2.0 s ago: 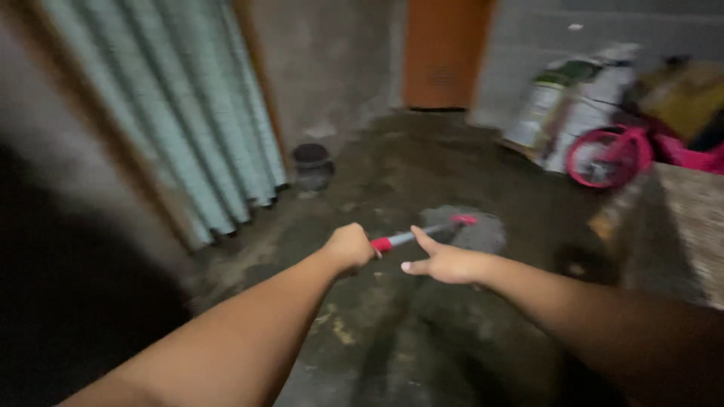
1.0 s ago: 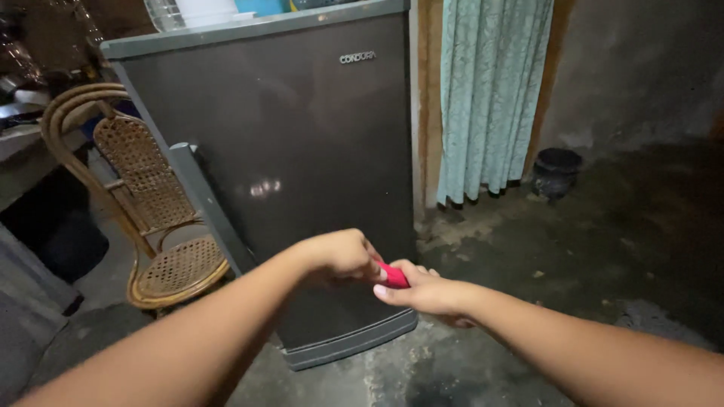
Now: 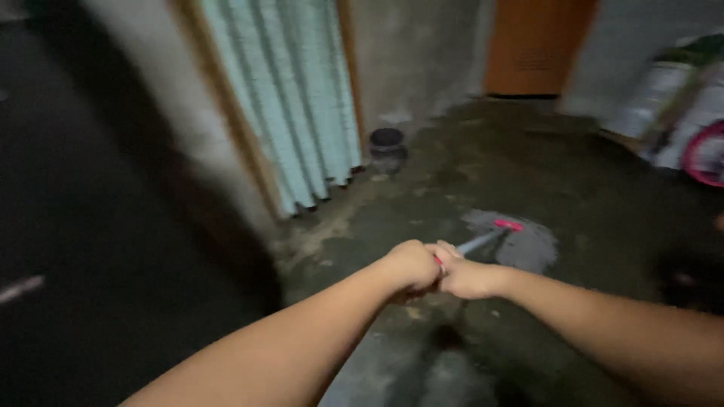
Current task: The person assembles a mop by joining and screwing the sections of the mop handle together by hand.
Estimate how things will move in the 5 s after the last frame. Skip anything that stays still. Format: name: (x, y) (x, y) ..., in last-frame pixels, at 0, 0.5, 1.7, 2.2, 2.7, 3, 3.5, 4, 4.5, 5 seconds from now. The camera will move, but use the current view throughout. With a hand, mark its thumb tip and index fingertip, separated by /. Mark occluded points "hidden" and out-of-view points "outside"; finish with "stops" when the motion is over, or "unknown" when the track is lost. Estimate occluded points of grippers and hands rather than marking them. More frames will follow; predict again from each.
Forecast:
gray string mop with pink grip: (473, 243) (505, 198) (359, 311) (310, 340) (406, 266) (426, 236) (453, 196) (425, 223) (367, 298) (412, 262)
left hand: (430, 285)/(431, 284) (485, 213)/(481, 214) (303, 356)/(299, 355) (265, 390)/(239, 402) (364, 349)/(363, 342) (414, 289)/(407, 279) (439, 226)/(437, 226) (391, 245)/(389, 248) (326, 345)/(311, 349) (374, 322)/(365, 331)
right hand: (432, 291)/(420, 251) (505, 249)/(514, 219) (343, 293)/(345, 293) (305, 317)/(305, 319) (370, 274)/(360, 282) (425, 255)/(420, 267) (464, 204)/(451, 209) (410, 246)/(404, 229) (333, 339)/(313, 324) (377, 317)/(355, 289)

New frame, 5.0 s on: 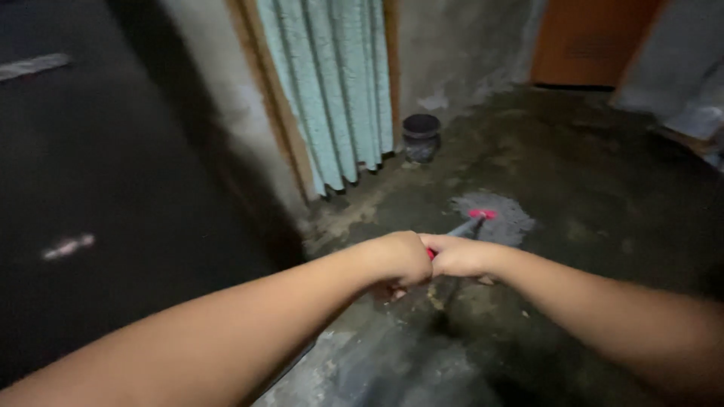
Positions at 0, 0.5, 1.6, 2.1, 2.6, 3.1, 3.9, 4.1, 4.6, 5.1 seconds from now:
gray string mop with pink grip: (460, 231) (486, 175) (479, 209) (363, 276) (380, 262) (411, 190) (470, 129) (460, 141) (421, 165) (362, 231)
left hand: (414, 285)/(404, 293) (475, 199)/(473, 205) (443, 257)/(447, 264) (342, 275)/(353, 276) (327, 287)/(337, 289) (392, 229)/(385, 231) (473, 152)/(469, 155) (452, 160)/(448, 164) (401, 183)/(396, 190) (341, 245)/(330, 252)
right hand: (419, 281)/(397, 253) (484, 208)/(475, 192) (417, 218)/(411, 232) (321, 252)/(318, 263) (343, 246)/(333, 257) (392, 205)/(398, 213) (506, 159)/(493, 165) (505, 160)/(494, 169) (439, 173)/(433, 183) (355, 249)/(361, 251)

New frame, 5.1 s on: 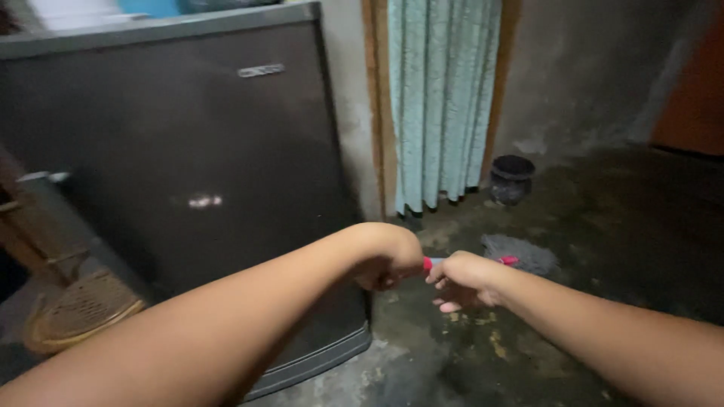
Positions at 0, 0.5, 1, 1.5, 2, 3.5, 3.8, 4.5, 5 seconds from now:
gray string mop with pink grip: (440, 262) (426, 274) (499, 239) (493, 211) (471, 236) (511, 211) (517, 212) (583, 269) outside
left hand: (420, 270)/(409, 273) (414, 284)/(404, 289) (513, 285)/(512, 288) (482, 232)/(482, 235) (453, 262)/(454, 265) (548, 227)/(553, 236) (546, 226)/(544, 245) (568, 276)/(555, 270) outside
right hand: (429, 278)/(433, 282) (417, 259)/(421, 287) (504, 265)/(493, 282) (558, 278)/(549, 291) (489, 257)/(483, 273) (551, 209)/(538, 227) (555, 220)/(536, 240) (695, 305)/(681, 315) unknown

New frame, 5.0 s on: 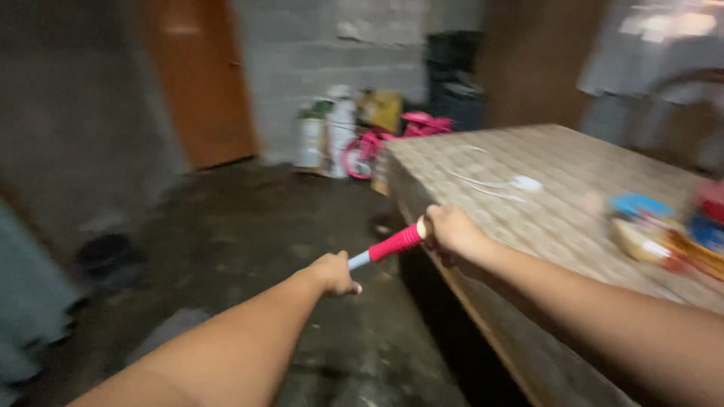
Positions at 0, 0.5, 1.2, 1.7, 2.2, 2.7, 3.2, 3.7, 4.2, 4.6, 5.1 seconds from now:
gray string mop with pink grip: (353, 263) (491, 305) (326, 315) (126, 320) (341, 319) (592, 381) (499, 336) (229, 331) (184, 313) (345, 295) (427, 311)
left hand: (362, 291)/(344, 261) (498, 325)/(477, 305) (339, 328)/(335, 315) (207, 330)/(205, 318) (348, 336)/(342, 323) outside/(570, 389) (496, 354)/(485, 334) (309, 340)/(306, 328) (265, 315)/(262, 305) (354, 312)/(344, 300) (425, 325)/(417, 313)
right hand: (431, 214)/(426, 236) (669, 227)/(635, 242) (427, 257)/(410, 266) (245, 277)/(224, 298) (451, 267)/(425, 288) outside outside/(717, 291) (402, 281)/(384, 300) (329, 247)/(315, 269) (469, 219)/(452, 236) (608, 213)/(586, 236)

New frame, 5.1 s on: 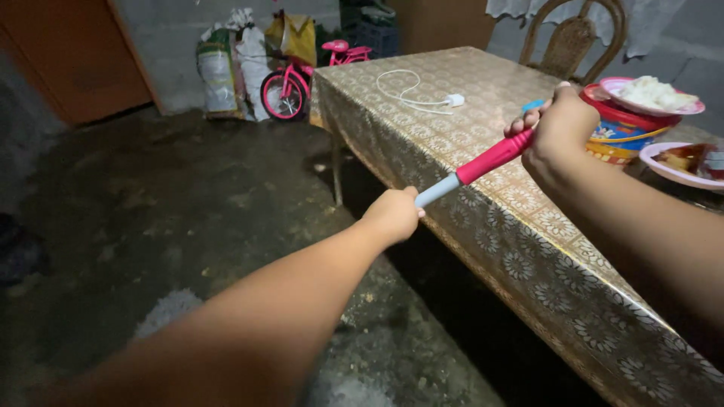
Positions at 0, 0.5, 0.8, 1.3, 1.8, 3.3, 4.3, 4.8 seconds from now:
gray string mop with pink grip: (424, 198) (232, 282) (145, 287) (200, 277) (361, 222) (330, 252) (248, 254) (178, 256)
left hand: (423, 210)/(412, 203) (306, 266)/(300, 257) (221, 277)/(222, 263) (279, 251)/(278, 243) (357, 229)/(356, 227) (399, 240)/(387, 225) (308, 255)/(302, 238) (237, 261)/(230, 252)
right hand: (564, 83)/(550, 104) (412, 174)/(396, 195) (302, 195)/(293, 219) (384, 154)/(369, 176) (494, 118)/(478, 137) (542, 131)/(522, 151) (403, 180)/(388, 197) (275, 206)/(280, 212)

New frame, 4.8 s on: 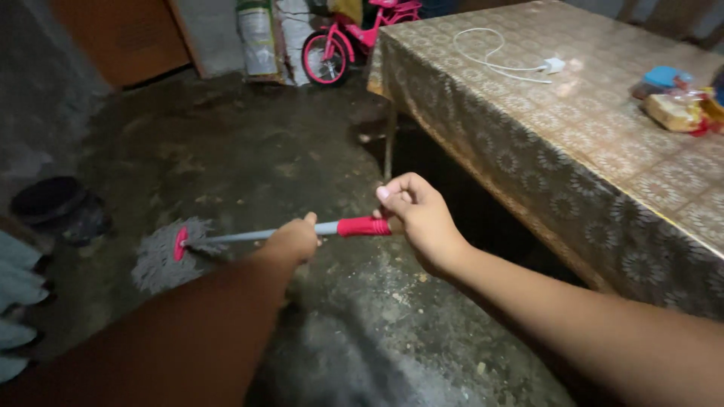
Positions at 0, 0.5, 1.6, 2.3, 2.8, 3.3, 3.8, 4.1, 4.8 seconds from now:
gray string mop with pink grip: (269, 234) (377, 229) (394, 207) (275, 174) (386, 191) (617, 246) (588, 255) (427, 211) (313, 151)
left hand: (320, 240)/(312, 229) (429, 213)/(424, 212) (472, 217)/(466, 203) (327, 191)/(321, 177) (443, 201)/(441, 190) (565, 264)/(574, 250) (559, 267)/(559, 251) (490, 240)/(491, 226) (355, 176)/(354, 165)
right hand: (384, 188)/(388, 195) (601, 137)/(605, 157) (671, 133)/(659, 144) (394, 117)/(386, 136) (613, 121)/(603, 134) outside outside (687, 206)/(675, 218) (416, 121)/(410, 133)

